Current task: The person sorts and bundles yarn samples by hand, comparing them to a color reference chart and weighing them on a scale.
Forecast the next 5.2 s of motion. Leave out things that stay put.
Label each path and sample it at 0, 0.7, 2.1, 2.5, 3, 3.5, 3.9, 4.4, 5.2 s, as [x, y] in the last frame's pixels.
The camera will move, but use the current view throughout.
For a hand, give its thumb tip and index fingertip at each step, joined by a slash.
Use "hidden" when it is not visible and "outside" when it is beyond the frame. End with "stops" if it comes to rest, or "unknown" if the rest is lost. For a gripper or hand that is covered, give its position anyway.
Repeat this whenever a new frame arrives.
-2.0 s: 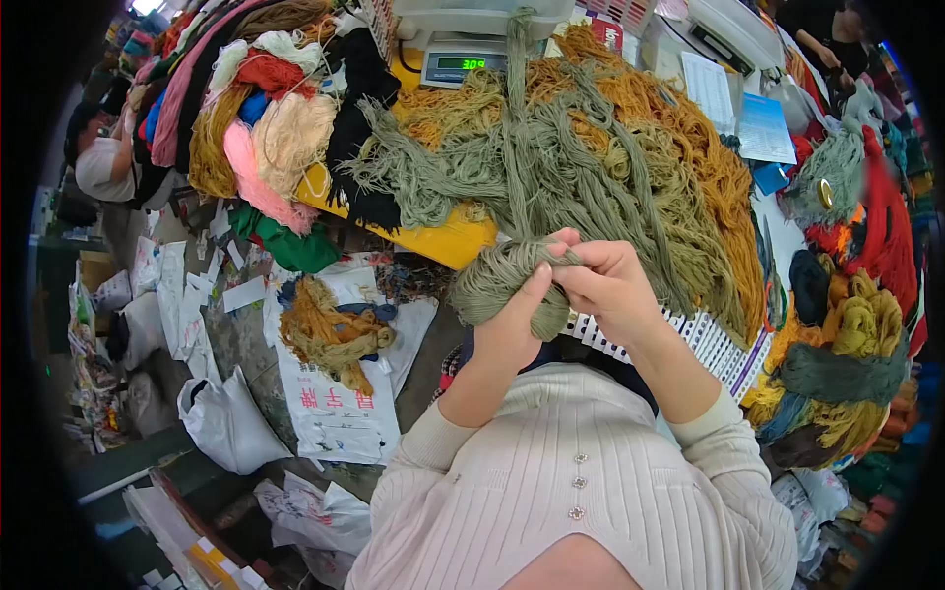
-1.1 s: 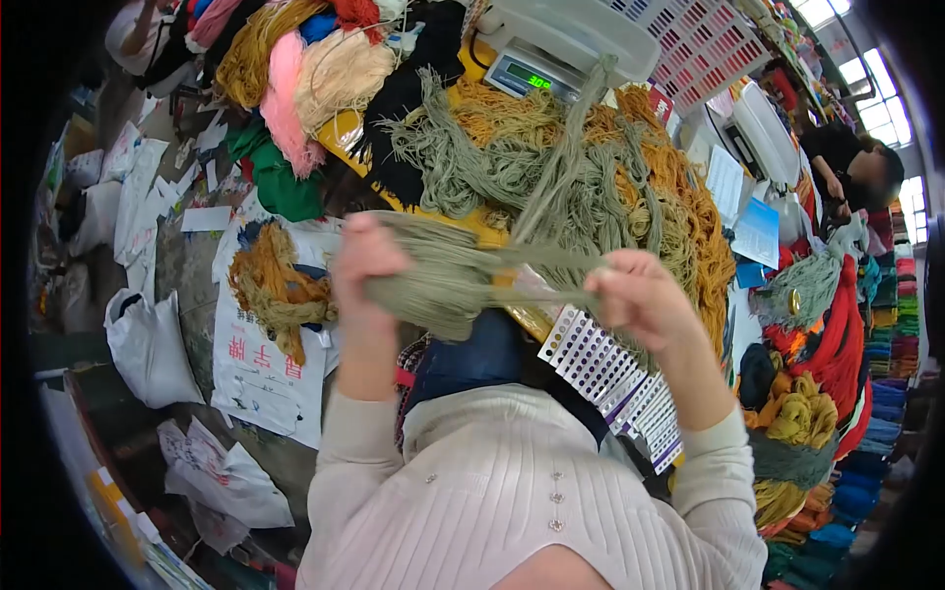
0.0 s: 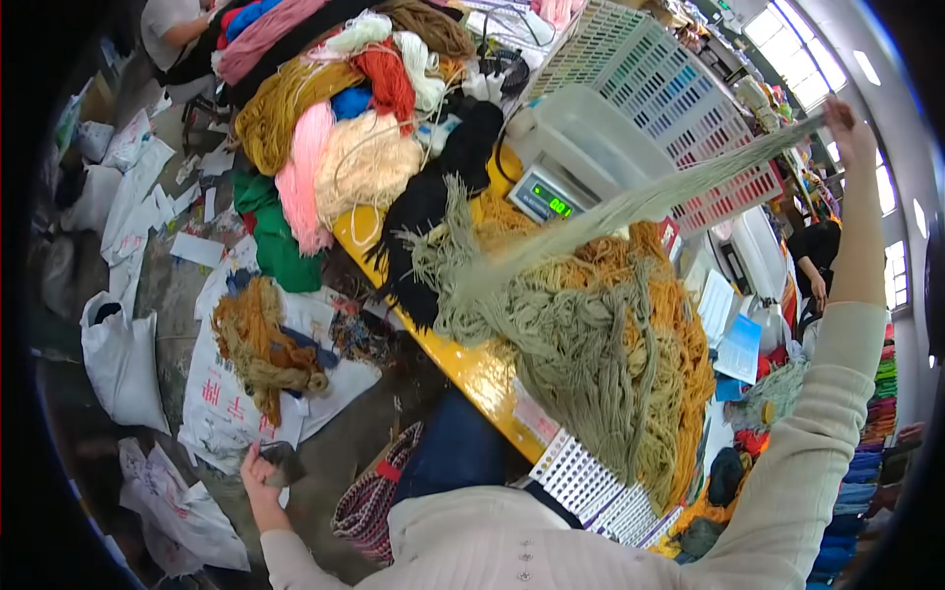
large sage-green yarn hank: [281, 463] [395, 415] [457, 398] [467, 446] [530, 475] [556, 483] [577, 487] [463, 477] [413, 470]
small sage-green yarn bundle: [672, 189] [626, 162] [623, 173] [497, 375] [505, 386] [511, 358] [501, 326] stops
left hand: [247, 449]/[252, 444] [387, 400]/[406, 394] [481, 392]/[499, 406] [417, 388]/[445, 409] [478, 425]/[540, 428] [517, 446]/[581, 479] [561, 457]/[608, 453] [499, 511]/[478, 525] [437, 441]/[476, 432]
right hand: [844, 99]/[835, 99] [622, 259]/[620, 252] [603, 230]/[608, 222] [531, 404]/[532, 398] [567, 455]/[566, 442] [578, 476]/[576, 470] [636, 472]/[628, 476] [579, 380]/[568, 390] [375, 423]/[365, 409]

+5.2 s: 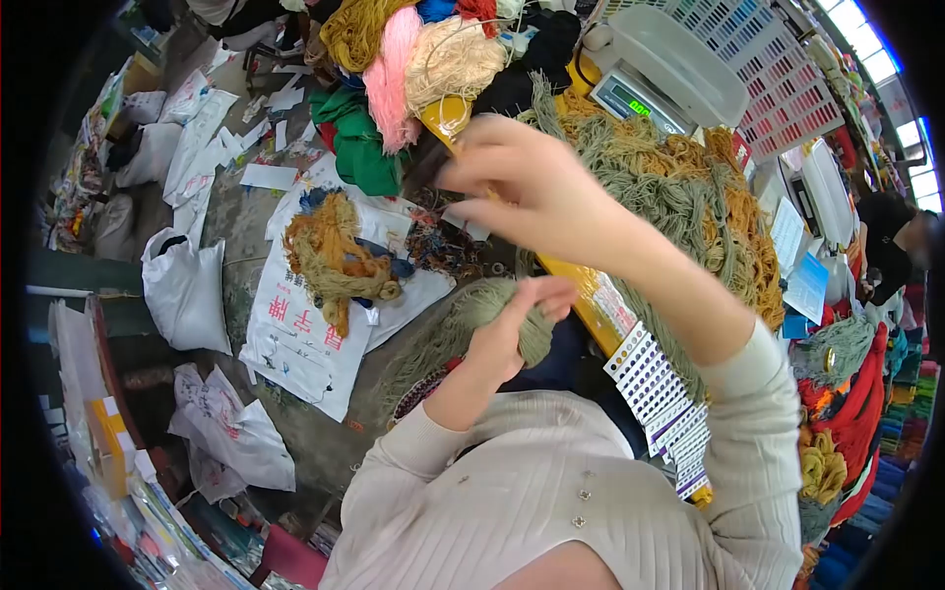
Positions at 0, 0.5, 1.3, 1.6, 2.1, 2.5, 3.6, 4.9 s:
large sage-green yarn hank: [495, 317] [602, 291] [666, 317] [668, 324] [673, 330] [630, 319] [317, 343] [391, 255]
small sage-green yarn bundle: hidden hidden hidden hidden hidden [672, 338] [709, 54] [699, 82]
left hand: [524, 280]/[564, 281] [615, 282]/[633, 265] [667, 292]/[675, 281] [668, 301]/[679, 287] [662, 295]/[677, 302] [544, 214]/[543, 231] [251, 359]/[255, 362] [389, 255]/[404, 255]
right hand: [475, 207]/[466, 191] [650, 293]/[645, 290] [692, 319]/[690, 315] [691, 319]/[685, 312] [708, 323]/[701, 315] [716, 363]/[701, 362] unknown

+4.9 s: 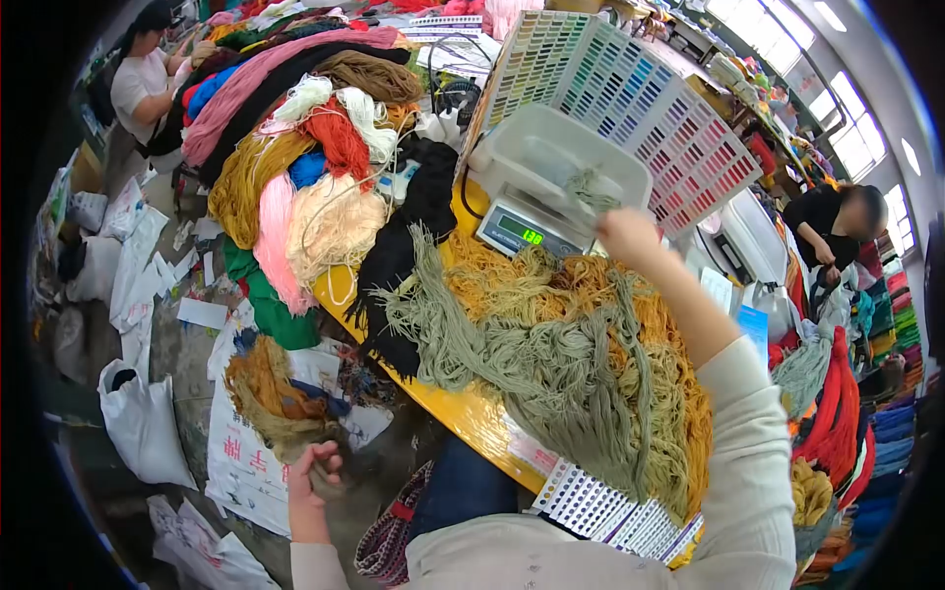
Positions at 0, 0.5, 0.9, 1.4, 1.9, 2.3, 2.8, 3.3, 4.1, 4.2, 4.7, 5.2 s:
large sage-green yarn hank: [310, 442] [437, 410] [450, 433] [462, 440] [462, 438] [459, 438] [457, 431] [453, 419] [330, 434] [334, 449] [377, 490] [458, 509]
small sage-green yarn bundle: [591, 192] [589, 204] [589, 204] [589, 204] [589, 204] [589, 204] [589, 204] [589, 204] [589, 204] [589, 203] [439, 419] [463, 442]
left hand: [308, 443]/[322, 441] [458, 395]/[479, 392] [467, 410]/[501, 400] [472, 414]/[518, 407] [466, 409]/[516, 404] [469, 414]/[516, 409] [486, 417]/[511, 406] [487, 406]/[506, 395] [281, 441]/[287, 448] [286, 457]/[294, 471] [348, 448]/[359, 479] [460, 470]/[473, 504]
right hand: [605, 235]/[608, 235] [518, 392]/[513, 389] [502, 427]/[495, 428] [499, 441]/[489, 432] [517, 429]/[509, 428] [502, 432]/[493, 419] [516, 428]/[508, 420] [505, 420]/[499, 410] [569, 265]/[570, 262] [570, 249]/[572, 248] [449, 432]/[429, 416] [525, 481]/[503, 433]

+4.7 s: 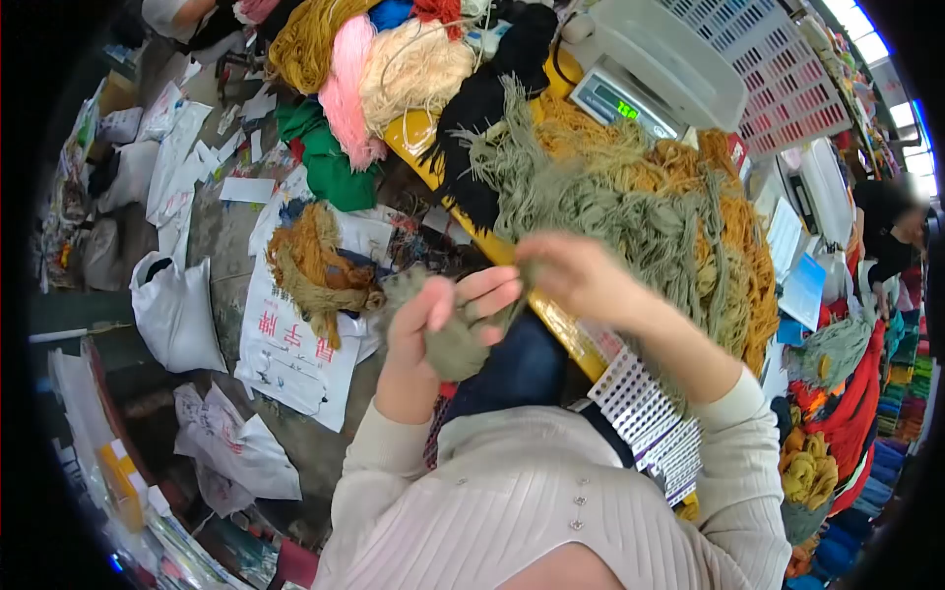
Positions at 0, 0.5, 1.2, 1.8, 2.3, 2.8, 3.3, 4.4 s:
large sage-green yarn hank: [450, 339] [548, 370] [620, 373] [605, 357] [593, 348] [507, 323] [307, 360] [375, 324]
small sage-green yarn bundle: [529, 265] [553, 298] [545, 259] [545, 259] [545, 259] hidden hidden hidden
small sage-green yarn bundle: hidden hidden hidden hidden [650, 343] [636, 326] [660, 210] [685, 67]
left hand: [423, 284]/[431, 324] [558, 321]/[568, 365] [607, 326]/[677, 339] [638, 359]/[657, 344] [621, 336]/[632, 348] [460, 267]/[463, 282] [249, 373]/[250, 383] [341, 333]/[350, 342]
right hand: [544, 277]/[523, 257] [621, 347]/[616, 279] [644, 378]/[640, 370] [655, 366]/[646, 360] [667, 354]/[654, 348] [704, 329]/[683, 320] [840, 156]/[838, 157] [710, 84]/[708, 82]

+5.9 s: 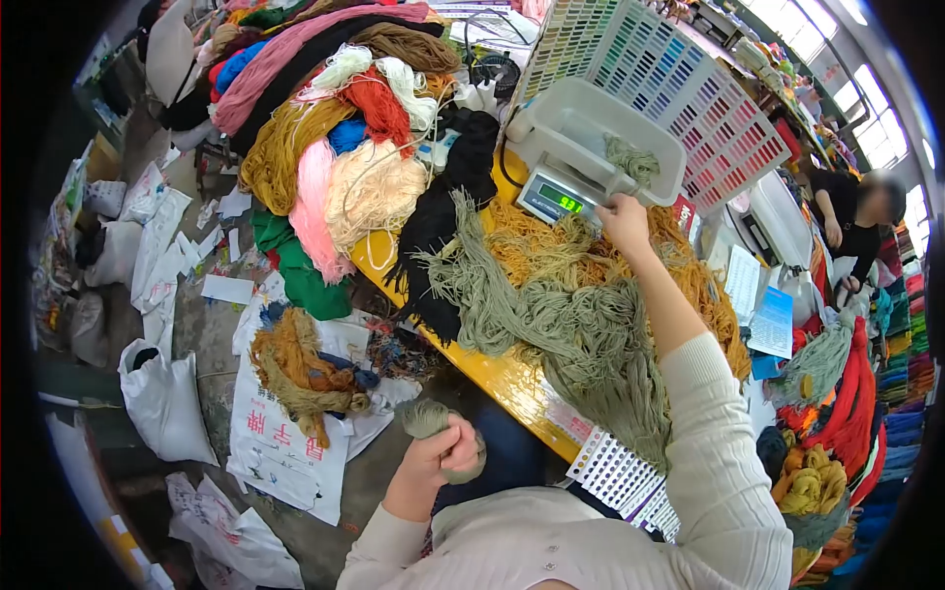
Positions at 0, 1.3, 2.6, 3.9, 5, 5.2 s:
large sage-green yarn hank: [440, 431] [538, 435] [548, 479] [595, 465] [547, 446] [539, 444]
small sage-green yarn bundle: [629, 165] [576, 313] [591, 347] [564, 317] stops
left hand: [453, 429]/[466, 441] [575, 421]/[587, 427] [519, 424]/[529, 463] [572, 457]/[626, 420] [572, 431]/[601, 420] [568, 426]/[595, 416]
right hand: [602, 210]/[609, 205] [598, 431]/[583, 437] [631, 401]/[625, 405] [634, 449]/[624, 447] [610, 443]/[599, 441] [598, 442]/[589, 438]

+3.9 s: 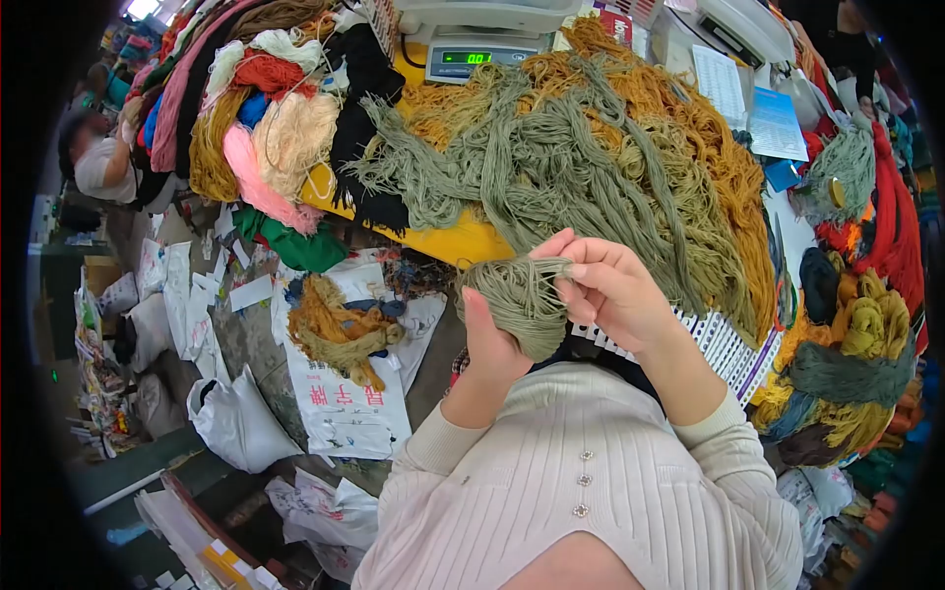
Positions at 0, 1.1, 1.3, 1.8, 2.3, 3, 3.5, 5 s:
large sage-green yarn hank: [520, 299] [469, 293] [462, 293] [417, 318] [339, 404] [344, 433] [358, 358] [407, 286]
small sage-green yarn bundle: hidden [479, 263] [468, 265] [367, 314] [556, 98] outside outside outside
left hand: [452, 288]/[562, 238] [492, 266]/[531, 246] [486, 262]/[520, 243] [381, 266]/[383, 297] [303, 435]/[298, 430] [317, 441]/[316, 439] [326, 382]/[328, 378] [422, 276]/[436, 277]
right hand: [572, 270]/[556, 270] [537, 269]/[525, 270] [526, 272]/[515, 270] [502, 287]/[498, 293] outside unknown

